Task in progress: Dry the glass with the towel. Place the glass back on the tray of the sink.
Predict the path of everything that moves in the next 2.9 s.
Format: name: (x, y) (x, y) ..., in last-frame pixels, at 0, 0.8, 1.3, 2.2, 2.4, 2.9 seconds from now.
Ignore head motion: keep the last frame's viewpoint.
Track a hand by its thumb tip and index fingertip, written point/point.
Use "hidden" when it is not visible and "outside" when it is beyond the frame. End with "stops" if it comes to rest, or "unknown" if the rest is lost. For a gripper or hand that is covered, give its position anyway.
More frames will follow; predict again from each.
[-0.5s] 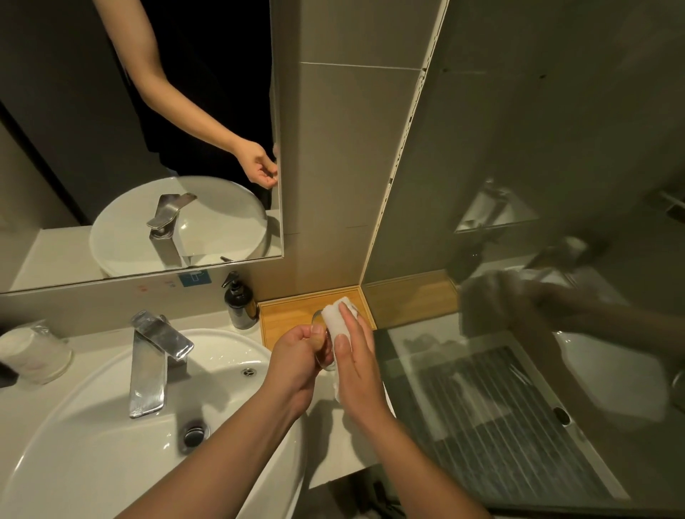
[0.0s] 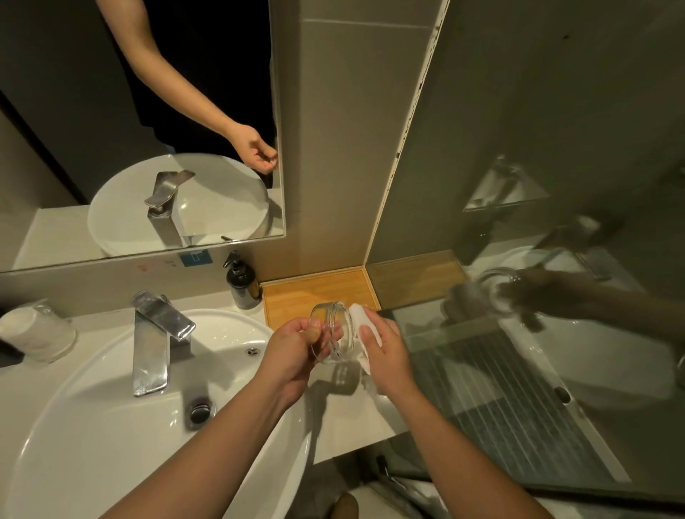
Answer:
clear glass cup: (333, 331) (326, 339) (330, 298) (310, 286) (307, 292) (306, 294)
small white towel: (364, 335) (367, 387) (360, 387) stops
left hand: (318, 325)/(326, 329) (325, 354)/(325, 352) (328, 325)/(324, 311) (290, 286)/(295, 282) (285, 294)/(291, 289) (284, 299)/(293, 296)
right hand: (366, 326)/(363, 306) (363, 320)/(357, 342) (353, 301)/(348, 318) (332, 282)/(328, 292) (325, 287)/(326, 298) (323, 287)/(325, 299)

